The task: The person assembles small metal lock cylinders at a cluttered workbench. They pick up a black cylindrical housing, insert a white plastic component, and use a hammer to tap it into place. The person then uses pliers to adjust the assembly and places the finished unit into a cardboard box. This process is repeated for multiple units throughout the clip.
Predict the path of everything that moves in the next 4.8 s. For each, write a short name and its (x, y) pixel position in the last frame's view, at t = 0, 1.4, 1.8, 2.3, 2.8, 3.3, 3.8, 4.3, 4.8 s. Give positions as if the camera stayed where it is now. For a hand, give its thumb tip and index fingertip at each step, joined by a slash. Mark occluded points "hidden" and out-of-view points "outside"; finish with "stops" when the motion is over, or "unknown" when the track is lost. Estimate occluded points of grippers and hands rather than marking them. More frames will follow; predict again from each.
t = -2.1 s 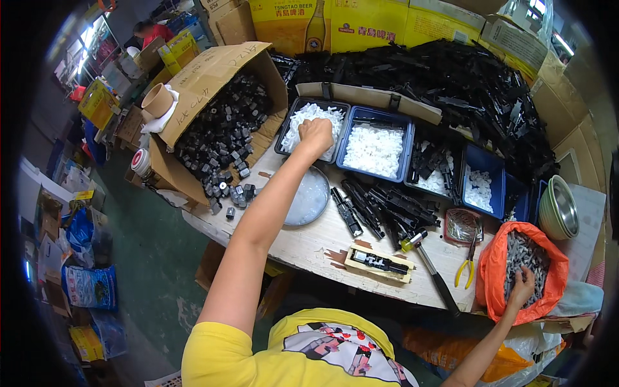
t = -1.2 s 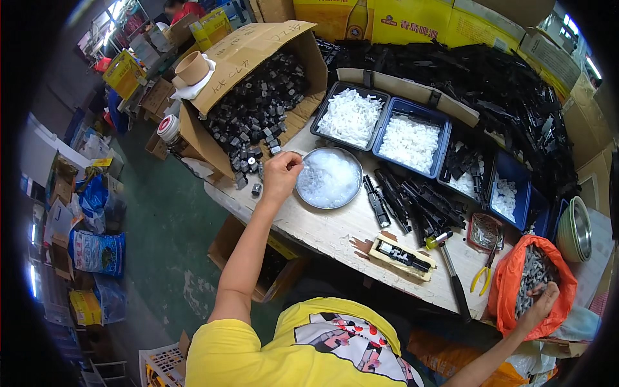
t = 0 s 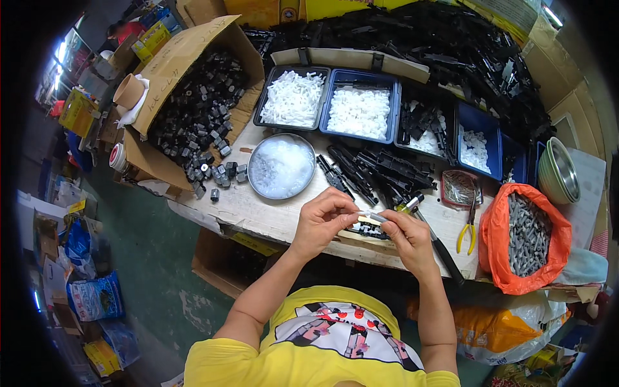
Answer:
mallet with yellow and black head: (432, 236) (432, 236) (432, 236) (432, 236) (432, 236) (432, 236) (439, 235) (423, 264) (438, 275)
black plastic housing: (368, 228) (383, 233) (384, 234) (386, 234) (370, 228) (361, 227) (381, 234) stops
black plastic cover: hidden hidden hidden hidden (395, 219) (361, 225) (381, 231) stops
small grey plastic piece: (377, 218) (395, 237) (395, 238) (393, 236) (393, 236) hidden hidden hidden hidden
left hand: (355, 218)/(356, 212) (373, 237)/(377, 220) (372, 239)/(374, 235) (371, 239)/(374, 234) (344, 235)/(344, 226) (339, 233)/(341, 223) (349, 236)/(375, 233) stops
right hand: (383, 225)/(382, 216) (406, 236)/(406, 237) (404, 236)/(408, 237) (401, 175)/(403, 159) (389, 231)/(394, 206) (367, 238)/(366, 220) (434, 234)/(437, 222) (415, 259)/(417, 248) (419, 259)/(424, 252)

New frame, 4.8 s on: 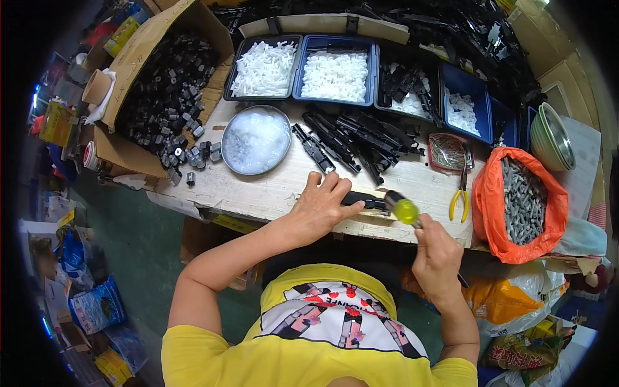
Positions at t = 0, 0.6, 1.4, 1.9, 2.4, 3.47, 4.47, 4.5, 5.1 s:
mallet with yellow and black head: (432, 246) (405, 211) (385, 222) (435, 215) stops
yellow-handled pliers: (461, 192) (461, 192) (461, 192) (461, 192) (457, 198) (379, 224) (460, 189) (461, 188) hidden
black plastic housing: (368, 205) (361, 203) (361, 200) (373, 206) (348, 204) (332, 208) hidden hidden hidden
black plastic cover: (368, 201) (361, 200) (361, 197) (374, 204) (348, 204) (332, 207) hidden hidden hidden
small grey and black block: (191, 179) (191, 179) (191, 179) (191, 179) (191, 179) (191, 179) (189, 179) (190, 178) (202, 184)
left hand: (337, 209)/(360, 206) (335, 204)/(340, 171) (303, 217)/(304, 170) (360, 213)/(375, 192) (356, 186)/(359, 169) (349, 206)/(350, 192) (201, 188)/(190, 178) (200, 185)/(189, 174) (206, 190)/(204, 177)
right hand: (411, 229)/(415, 221) (382, 198)/(388, 197) (361, 218)/(363, 209) (432, 213)/(432, 199) (447, 202)/(454, 202) (371, 236)/(379, 230) (458, 188)/(466, 189) (460, 187)/(467, 186) (419, 104)/(429, 97)

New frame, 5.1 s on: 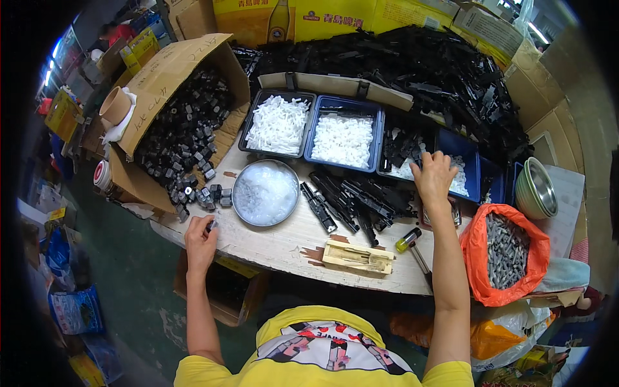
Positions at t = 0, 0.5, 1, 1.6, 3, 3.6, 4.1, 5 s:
black plastic housing: hidden hidden (356, 255) (357, 260) (372, 260) stops
small grey and black block: (210, 225) (278, 239) (304, 243) (339, 252) stops
small white plastic part: hidden hidden hidden hidden hidden (357, 183) (367, 243) (356, 240)
left hand: (212, 230)/(211, 218) (271, 240)/(280, 227) (302, 243)/(309, 234) (338, 249)/(338, 243) (349, 151)/(344, 146) (355, 182)/(356, 178) (366, 248)/(369, 235) (354, 246)/(358, 235)
right hand: (415, 166)/(424, 160) (410, 154)/(405, 151) (369, 259)/(361, 247) (360, 256)/(357, 245) (431, 215)/(431, 211) (435, 211)/(436, 209) (373, 234)/(375, 231) (359, 243)/(363, 240)

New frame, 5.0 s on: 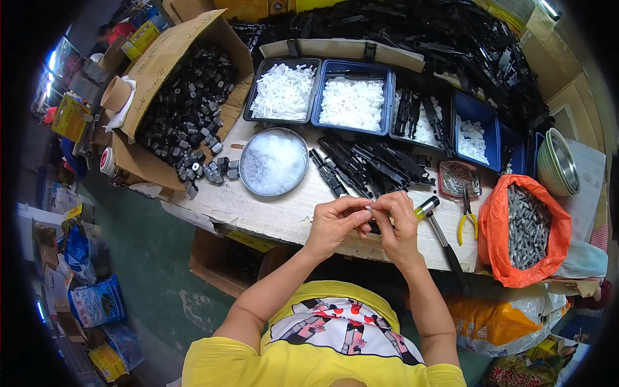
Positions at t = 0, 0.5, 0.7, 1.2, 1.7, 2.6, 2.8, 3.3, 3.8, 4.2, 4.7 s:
black plastic housing: (374, 227) (359, 224) (364, 221) (381, 228) stops
small white plastic part: hidden hidden hidden hidden hidden (389, 209) (388, 210) (386, 219) (383, 219) (381, 221) (377, 222)
left hand: (367, 215)/(371, 203) (353, 222)/(359, 210) (356, 224)/(360, 213) (421, 135)/(419, 134) (417, 123)/(417, 122) (384, 208)/(387, 203) (381, 211)/(384, 206) (377, 220)/(381, 215) (375, 224)/(378, 217) (376, 226)/(378, 220) (368, 225)/(371, 220)
right hand: (372, 212)/(375, 208) (369, 225)/(366, 219) (373, 226)/(368, 219) (455, 180)/(454, 177) (456, 177)/(453, 173) (401, 193)/(400, 186) (398, 194)/(395, 189) (388, 200)/(387, 198) (393, 202)/(392, 194) (390, 206)/(389, 199) (381, 220)/(381, 216)

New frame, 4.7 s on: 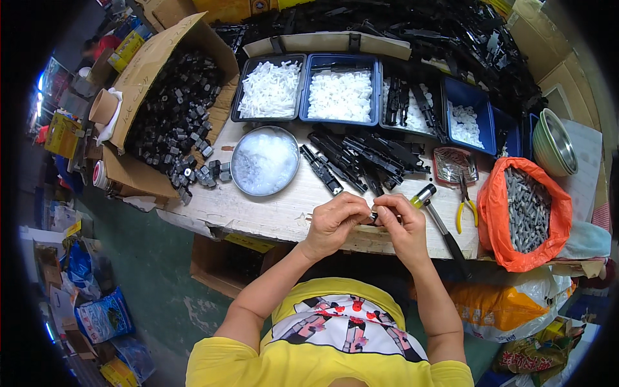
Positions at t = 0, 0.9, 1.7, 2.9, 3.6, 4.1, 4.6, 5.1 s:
small white plastic part: hidden hidden hidden (394, 200) (384, 203) (380, 211) hidden hidden
left hand: (364, 218)/(368, 213) (362, 227)/(363, 215) (459, 129)/(457, 129) (381, 198)/(386, 191) (376, 204)/(381, 200) (361, 216)/(367, 207) (367, 224)/(371, 210) (361, 224)/(361, 217)
right hand: (377, 212)/(377, 208) (382, 226)/(375, 216) (441, 177)/(441, 170) (404, 190)/(400, 189) (389, 199)/(387, 198) (383, 223)/(384, 219) (379, 224)/(379, 219) (378, 225)/(379, 221)

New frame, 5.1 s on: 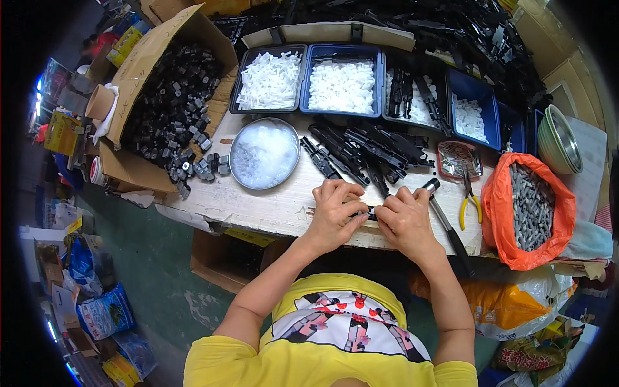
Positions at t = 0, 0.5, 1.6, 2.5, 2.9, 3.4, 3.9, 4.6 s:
small grey plastic piece: hidden hidden hidden hidden hidden hidden (440, 203) (360, 199)
thin white plastic pin: hidden hidden hidden (273, 68) (235, 152) (245, 162) (242, 159) (341, 193)
left hand: (362, 219)/(363, 211) (365, 218)/(364, 214) (288, 82)/(286, 78) (274, 68)/(275, 64) (235, 153)/(232, 149) (245, 167)/(242, 160) (243, 164)/(241, 155) (333, 192)/(336, 186)
right hand: (381, 220)/(381, 216) (394, 209)/(393, 204) (518, 220)/(522, 213) (533, 206)/(531, 201) (535, 208)/(539, 196) (499, 206)/(501, 196) (446, 211)/(445, 201) (367, 209)/(366, 197)

